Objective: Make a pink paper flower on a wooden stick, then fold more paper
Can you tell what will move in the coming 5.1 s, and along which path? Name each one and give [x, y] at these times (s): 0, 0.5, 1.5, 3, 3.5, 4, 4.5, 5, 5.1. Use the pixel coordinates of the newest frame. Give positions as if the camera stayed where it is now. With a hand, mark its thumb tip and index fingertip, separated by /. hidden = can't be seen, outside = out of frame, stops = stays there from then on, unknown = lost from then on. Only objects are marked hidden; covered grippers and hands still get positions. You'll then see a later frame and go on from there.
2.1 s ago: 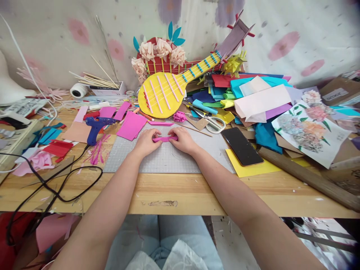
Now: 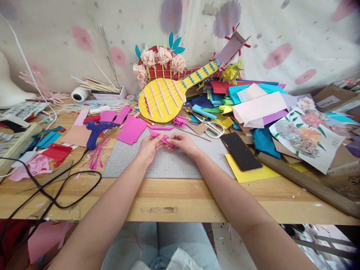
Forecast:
left hand: [164, 134]/[165, 135] [162, 133]/[162, 134] [168, 137]/[166, 137] [161, 133]/[160, 135] [160, 131]/[159, 133] [156, 130]/[155, 132] [165, 144]/[165, 135] [155, 141]/[153, 130] [150, 140]/[148, 129]
right hand: [165, 140]/[168, 142] [166, 142]/[170, 142] [165, 141]/[167, 144] [169, 144]/[169, 144] [167, 139]/[168, 142] [174, 136]/[174, 134] [171, 142]/[169, 142] [176, 138]/[174, 139] [177, 138]/[175, 139]

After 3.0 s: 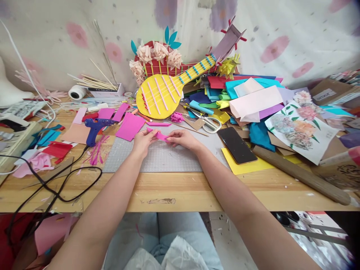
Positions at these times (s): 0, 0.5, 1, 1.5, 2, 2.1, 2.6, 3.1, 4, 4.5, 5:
folded pink paper strip: [160, 136] [160, 134] [160, 133] [162, 139] [162, 136] [162, 136] [162, 131] [160, 125] stops
left hand: [159, 129]/[157, 131] [158, 127]/[156, 129] [153, 126]/[153, 128] [162, 140]/[163, 131] [153, 137]/[150, 126] [148, 136]/[145, 126] [154, 133]/[146, 124] [145, 122]/[137, 111] [125, 135]/[125, 136] [127, 139]/[124, 139] unknown
right hand: [166, 139]/[167, 140] [165, 135]/[165, 138] [171, 132]/[171, 130] [168, 137]/[167, 138] [174, 134]/[171, 135] [174, 134]/[173, 135] [174, 131]/[174, 130] [178, 128]/[177, 125] [180, 130]/[178, 128] stops

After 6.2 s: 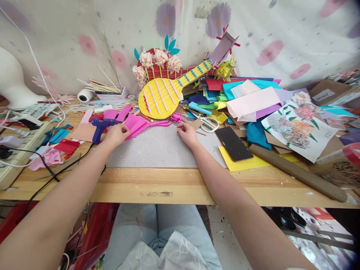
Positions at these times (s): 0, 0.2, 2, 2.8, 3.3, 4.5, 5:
pink paper sheet: [133, 124] [131, 123] [124, 108] [167, 140] [163, 140] stops
left hand: [129, 133]/[128, 133] [126, 130]/[124, 127] [139, 128]/[136, 127] [163, 147]/[162, 140] [153, 137]/[151, 133] [154, 136]/[151, 132] [154, 135]/[154, 137]
right hand: [179, 130]/[176, 128] [179, 130]/[177, 129] [179, 130]/[176, 129] [178, 142]/[177, 143] [176, 137]/[176, 136] stops

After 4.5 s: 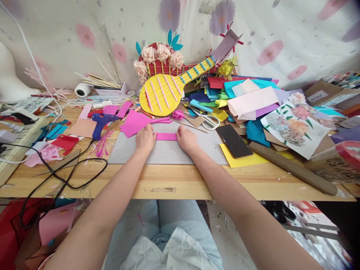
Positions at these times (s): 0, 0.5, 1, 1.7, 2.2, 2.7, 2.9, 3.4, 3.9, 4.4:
left hand: [155, 133]/[152, 129] [156, 132]/[155, 133] [163, 134]/[156, 134] [165, 138]/[155, 133] [165, 138]/[162, 133] [153, 138]/[158, 132] [149, 137]/[155, 132] [159, 138]/[158, 136] [157, 129]/[160, 131] [159, 134]/[160, 133]
right hand: [177, 133]/[179, 132] [177, 133]/[177, 132] [172, 132]/[178, 133] [183, 136]/[180, 132] [170, 137]/[169, 136] [169, 138]/[169, 135] [169, 138]/[169, 135] [169, 137]/[168, 128] [173, 133]/[169, 134] [176, 132]/[171, 133]

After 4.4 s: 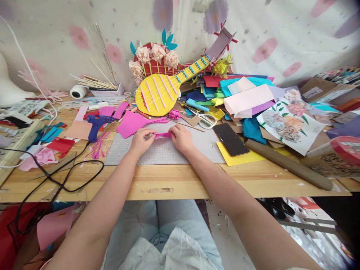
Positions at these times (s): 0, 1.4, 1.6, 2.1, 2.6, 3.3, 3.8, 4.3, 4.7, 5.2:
pink paper sheet: [163, 135] [167, 129] [167, 131] [167, 131] [168, 131] [167, 131] [167, 131] [168, 131] [168, 132] [172, 131]
left hand: [156, 135]/[156, 134] [161, 140]/[164, 140] [159, 142]/[162, 140] [161, 140]/[161, 140] [163, 139]/[161, 140] [162, 139]/[161, 139] [163, 139]/[165, 137] [159, 140]/[165, 138] [163, 138]/[162, 127] [169, 136]/[164, 124]
right hand: [172, 132]/[168, 133] [170, 138]/[167, 138] [170, 139]/[168, 138] [167, 137]/[170, 138] [167, 137]/[170, 139] [168, 136]/[171, 138] [169, 136]/[170, 137] [174, 138]/[171, 135] [178, 136]/[173, 132] [181, 133]/[179, 129]

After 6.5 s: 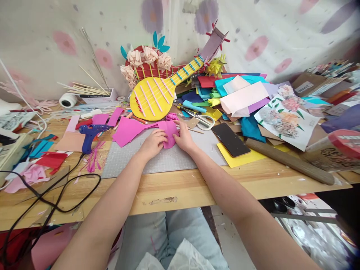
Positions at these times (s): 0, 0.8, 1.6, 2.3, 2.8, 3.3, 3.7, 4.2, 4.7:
left hand: [162, 142]/[170, 143] [166, 140]/[168, 134] [166, 139]/[166, 132] [166, 140]/[167, 135] [167, 141]/[168, 141] [167, 142]/[167, 141] [169, 144]/[167, 142] [171, 146]/[168, 141] [166, 142]/[166, 141]
right hand: [175, 135]/[173, 121] [174, 138]/[168, 132] [171, 140]/[168, 129] [169, 143]/[166, 133] [170, 143]/[166, 133] [173, 140]/[166, 132] [176, 142]/[166, 134] [175, 144]/[165, 134] [170, 143]/[164, 132]

